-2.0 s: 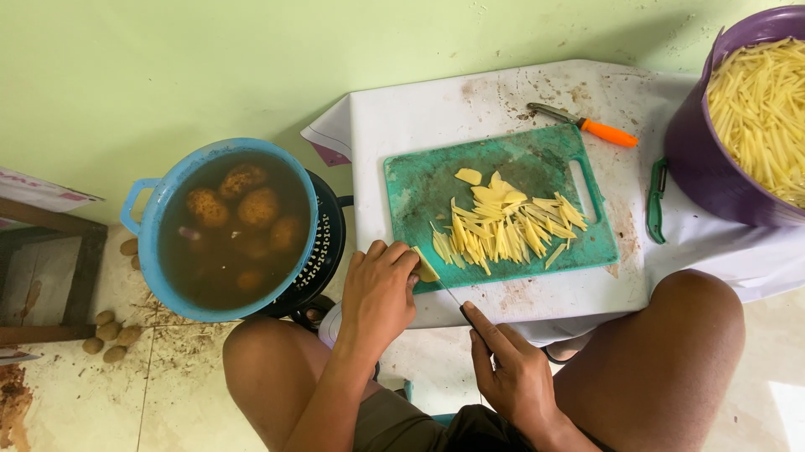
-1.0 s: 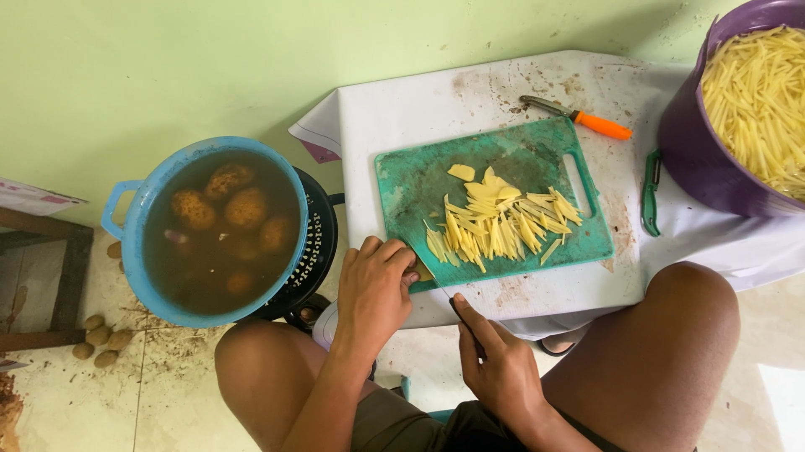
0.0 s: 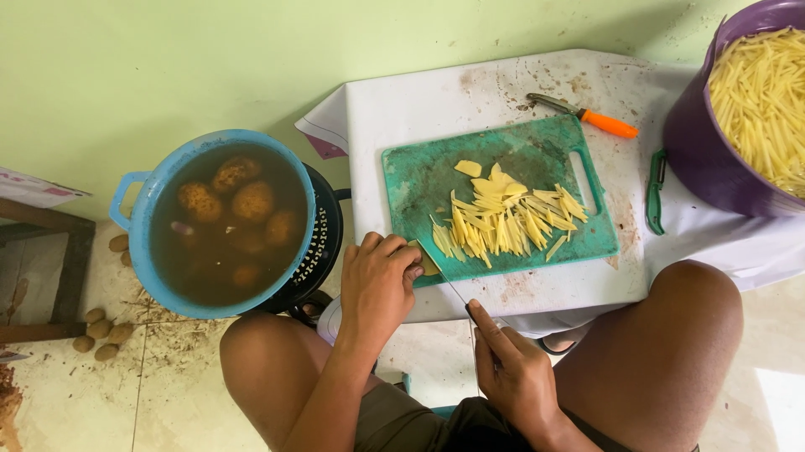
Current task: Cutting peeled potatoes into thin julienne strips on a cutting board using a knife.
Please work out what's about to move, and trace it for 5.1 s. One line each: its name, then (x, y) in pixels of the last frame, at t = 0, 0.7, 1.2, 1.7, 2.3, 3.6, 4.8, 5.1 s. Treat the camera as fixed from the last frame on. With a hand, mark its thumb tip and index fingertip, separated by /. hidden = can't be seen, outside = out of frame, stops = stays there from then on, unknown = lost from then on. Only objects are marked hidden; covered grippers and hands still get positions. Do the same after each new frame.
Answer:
black-handled kitchen knife: (462, 301) (460, 299) (455, 298) (453, 298) (444, 284) (453, 297) stops
right hand: (482, 337)/(475, 302) (478, 334)/(472, 300) (474, 332)/(465, 296) (474, 333)/(465, 296) (465, 323)/(455, 285) (473, 333)/(463, 296) stops

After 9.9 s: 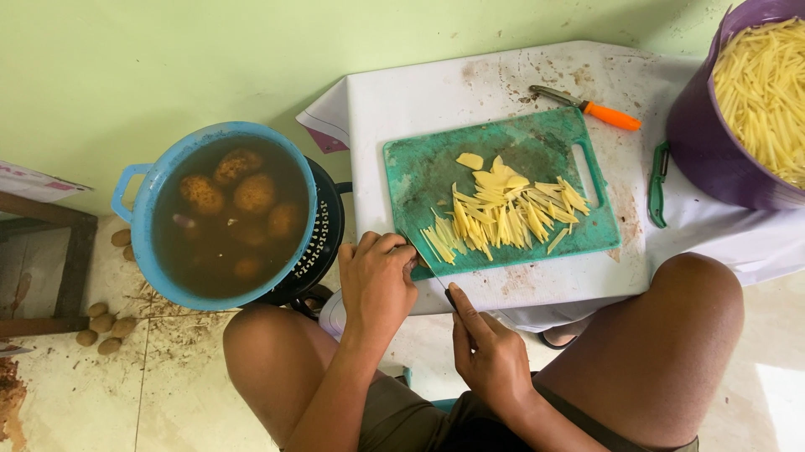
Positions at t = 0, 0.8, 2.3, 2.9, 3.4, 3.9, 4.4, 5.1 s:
black-handled kitchen knife: (444, 288) (451, 297) (445, 290) (458, 294) (448, 299) (466, 314) (462, 308) (551, 248)
left hand: (402, 265)/(412, 256) (403, 265)/(412, 254) (401, 266)/(410, 255) (402, 264)/(405, 265) (401, 265)/(405, 259) (402, 260)/(405, 259) (389, 249)/(389, 241) (442, 225)/(442, 215)
right hand: (464, 320)/(456, 285) (470, 330)/(460, 295) (465, 323)/(457, 286) (477, 334)/(472, 297) (468, 336)/(459, 296) (490, 358)/(483, 317) (489, 345)/(476, 310) (567, 298)/(570, 260)

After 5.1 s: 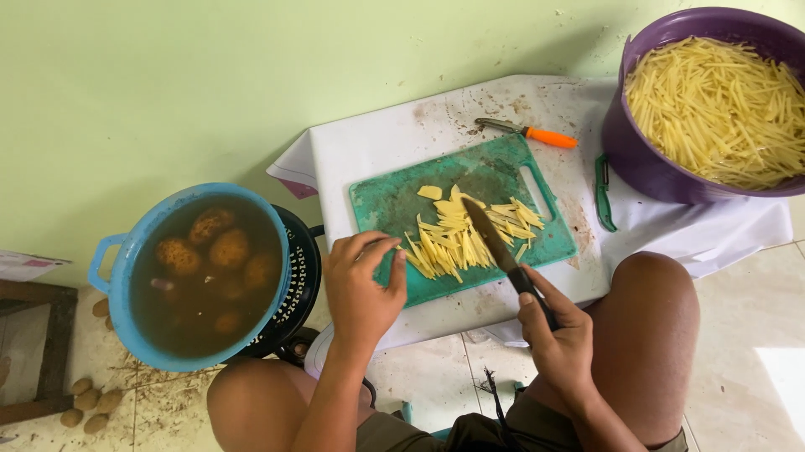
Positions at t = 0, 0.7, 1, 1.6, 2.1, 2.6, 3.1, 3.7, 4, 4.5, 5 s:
black-handled kitchen knife: (506, 260) (564, 245) (542, 253) (451, 304) (457, 300) (469, 293) (462, 296) (466, 295) (460, 298) (462, 297) (456, 307)
small potato slice: hidden hidden (442, 199) (393, 272) (395, 276) (404, 275) (400, 275) (375, 270) (373, 300) (345, 293) (363, 285)
left hand: (400, 252)/(399, 243) (479, 201)/(483, 200) (438, 205)/(440, 181) (391, 279)/(391, 273) (386, 289)/(393, 280) (402, 290)/(398, 272) (395, 285)/(397, 277) (365, 279)/(384, 262) (373, 313)/(367, 292) (347, 307)/(344, 288) (372, 286)/(369, 281)
right hand: (525, 305)/(524, 269) (577, 289)/(574, 255) (560, 297)/(555, 263) (474, 337)/(466, 308) (481, 334)/(473, 303) (490, 328)/(485, 296) (483, 331)/(478, 300) (486, 331)/(482, 300) (482, 333)/(477, 303) (485, 333)/(480, 302) (480, 340)/(469, 307)

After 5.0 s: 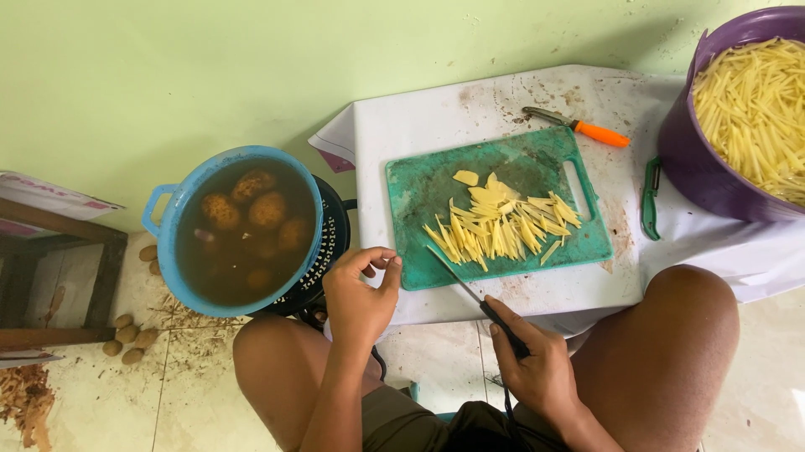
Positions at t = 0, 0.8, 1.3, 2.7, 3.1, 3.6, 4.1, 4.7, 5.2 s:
black-handled kitchen knife: (477, 299) (467, 303) (460, 305) (449, 303) (444, 298) (447, 304) (455, 304) (443, 302) (446, 306)
small potato slice: (387, 264) (420, 254) (416, 259) (413, 263) stops
left hand: (396, 266)/(394, 261) (422, 260)/(421, 253) (413, 272)/(415, 267) (404, 272)/(412, 265) (405, 272)/(411, 266) stops
right hand: (497, 335)/(490, 301) (487, 344)/(482, 310) (481, 343)/(474, 309) (470, 341)/(459, 304) (464, 332)/(455, 296) (468, 341)/(457, 304) (474, 342)/(466, 305) (464, 338)/(454, 299) (467, 345)/(456, 307)

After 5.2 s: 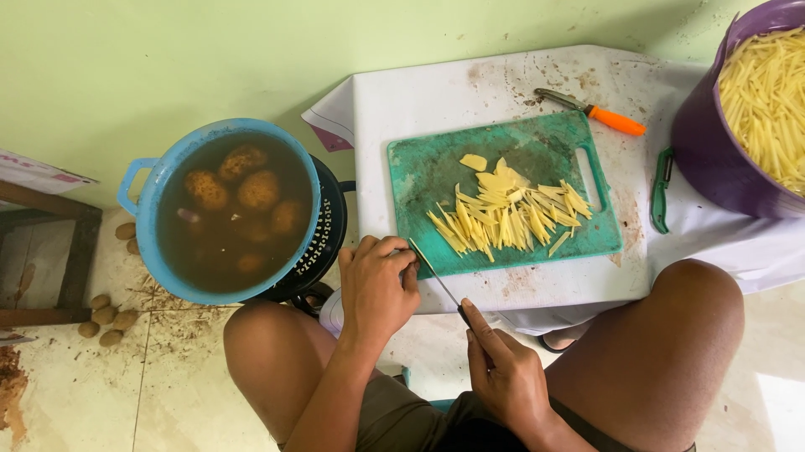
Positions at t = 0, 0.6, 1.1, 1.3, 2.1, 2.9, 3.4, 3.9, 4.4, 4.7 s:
black-handled kitchen knife: (455, 301) (480, 294) (500, 275) (506, 270) (564, 261) (564, 253) (461, 307) (477, 287) (467, 291) (464, 290)
squarish flat potato slice: (474, 162) (474, 162) (474, 162) (474, 162) (488, 164) (481, 204) (395, 249) (415, 253) (423, 254) (419, 258)
left hand: (408, 267)/(414, 261) (413, 262)/(417, 259) (486, 282)/(469, 243) (502, 280)/(482, 233) (466, 162)/(478, 175) (480, 213)/(485, 211) (393, 254)/(388, 250) (405, 265)/(405, 257) (421, 267)/(414, 285) (428, 272)/(414, 287)
right hand: (477, 341)/(467, 302) (501, 330)/(491, 297) (522, 317)/(507, 290) (528, 315)/(512, 286) (564, 312)/(576, 280) (567, 298)/(576, 266) (490, 345)/(479, 309) (497, 327)/(497, 295) (487, 330)/(485, 299) (484, 330)/(482, 298)

